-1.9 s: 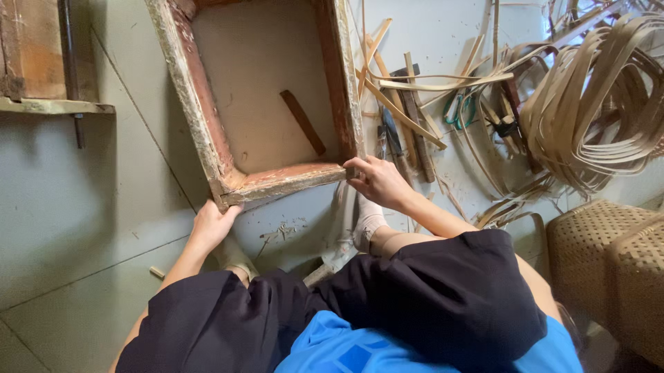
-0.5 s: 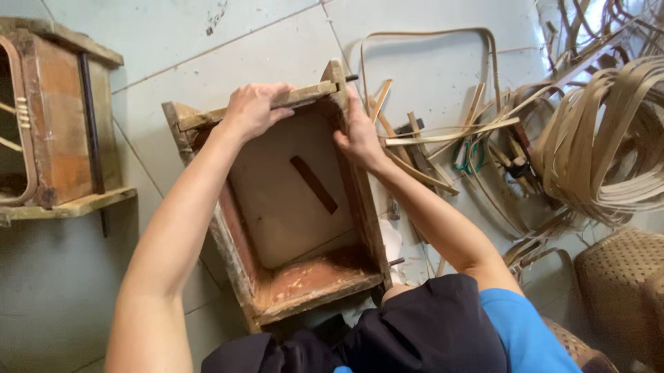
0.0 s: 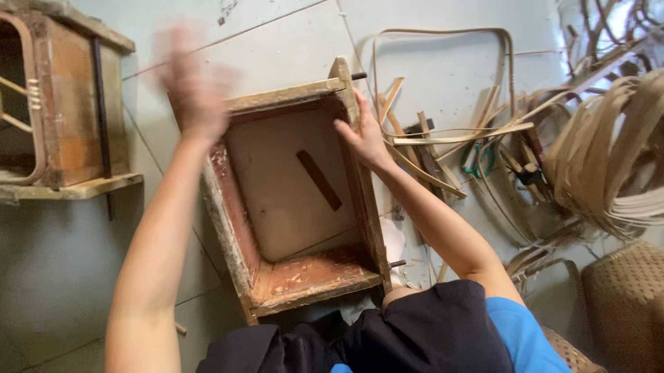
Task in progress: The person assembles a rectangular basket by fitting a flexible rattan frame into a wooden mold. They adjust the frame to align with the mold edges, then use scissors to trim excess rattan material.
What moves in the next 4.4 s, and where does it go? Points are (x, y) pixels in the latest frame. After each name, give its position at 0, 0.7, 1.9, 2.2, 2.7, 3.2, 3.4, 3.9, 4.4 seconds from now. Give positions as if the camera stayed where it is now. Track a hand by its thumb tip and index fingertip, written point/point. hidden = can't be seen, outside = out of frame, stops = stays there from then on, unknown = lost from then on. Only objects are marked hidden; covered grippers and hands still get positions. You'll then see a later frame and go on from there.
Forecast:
rectangular wooden mold: (290, 192) (288, 198) (290, 196) (293, 201) (298, 202) (295, 205) (296, 207) (296, 204) (291, 197)
left hand: (235, 68)/(184, 29) (198, 100)/(189, 97) (196, 103)/(181, 93) (207, 105)/(188, 94) (204, 103)/(195, 98) (203, 105)/(197, 103) (203, 105)/(196, 104) (203, 104)/(169, 96) (199, 101)/(175, 96)
right hand: (339, 127)/(353, 87) (379, 89)/(359, 83) stops

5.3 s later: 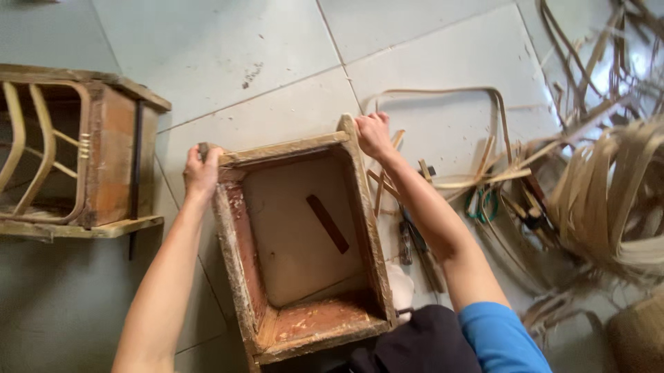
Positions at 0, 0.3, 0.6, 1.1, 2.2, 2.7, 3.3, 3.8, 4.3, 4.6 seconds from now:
rectangular wooden mold: (303, 238) (304, 240) (304, 233) (305, 244) (293, 244) (272, 223) (292, 223) (299, 223) stops
left hand: (219, 151)/(207, 147) (222, 151)/(211, 145) (220, 151)/(208, 142) (221, 155)/(206, 146) (257, 343)/(243, 320) (251, 368)/(244, 347) (257, 339)/(227, 332) (268, 344)/(234, 324) (266, 352)/(242, 322) (265, 356)/(242, 322)
right hand: (352, 123)/(353, 126) (352, 132)/(354, 123) (352, 131)/(355, 126) (351, 128)/(350, 119) (396, 286)/(392, 258) (419, 311)/(403, 299) (415, 305)/(402, 294) (418, 299)/(404, 288) (420, 302)/(405, 294) (420, 302)/(406, 295)

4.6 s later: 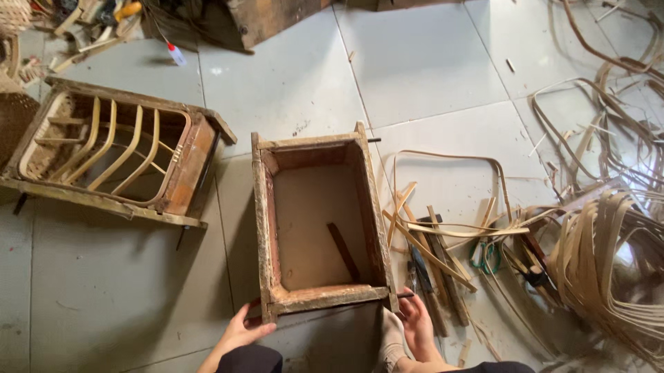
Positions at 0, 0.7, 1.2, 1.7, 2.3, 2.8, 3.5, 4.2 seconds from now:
rectangular wooden mold: (322, 223) (324, 229) (324, 227) (324, 223) (311, 202) (319, 209) stops
left hand: (273, 328)/(257, 303) (275, 328)/(251, 305) (273, 327)/(249, 306) (275, 327)/(253, 301) (265, 324)/(263, 309) (265, 304)/(257, 288) (266, 304)/(254, 289) (268, 304)/(248, 289)
right hand: (420, 302)/(408, 296) (417, 302)/(402, 296) (420, 297)/(404, 294) (421, 301)/(407, 298) (403, 292)/(394, 284) (405, 285)/(393, 283) (408, 286)/(395, 281) (402, 290)/(392, 284)

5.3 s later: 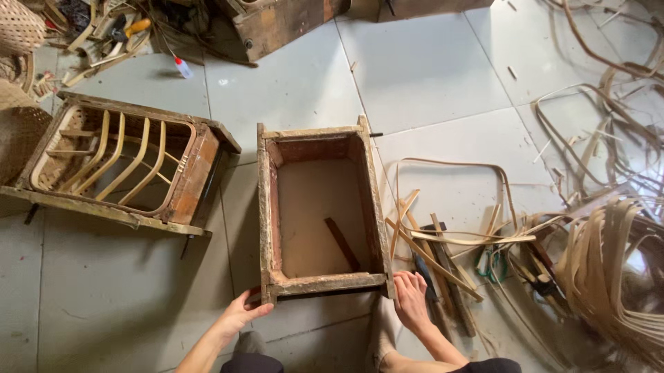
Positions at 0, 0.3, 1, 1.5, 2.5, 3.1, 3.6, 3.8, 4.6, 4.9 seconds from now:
rectangular wooden mold: (323, 212) (319, 208) (310, 203) (303, 203) (303, 200) (297, 199) (307, 209) (313, 205) stops
small metal socket wrench: hidden hidden hidden hidden (421, 298) (402, 291) hidden hidden hidden hidden
left hand: (270, 303)/(252, 287) (267, 307)/(259, 287) (261, 312)/(254, 293) (258, 313)/(251, 288) (253, 311)/(243, 292) (248, 315)/(240, 297) (254, 318)/(245, 297) (263, 311)/(253, 302) (272, 305)/(262, 314) (272, 305)/(263, 315)
right hand: (393, 278)/(392, 272) (392, 275)/(390, 268) (392, 281)/(396, 287) (388, 276)/(390, 276) (421, 291)/(431, 279) (406, 280)/(406, 281) (386, 286)/(386, 280) (392, 284)/(386, 278) (382, 287)/(384, 280) (382, 285)/(384, 279)

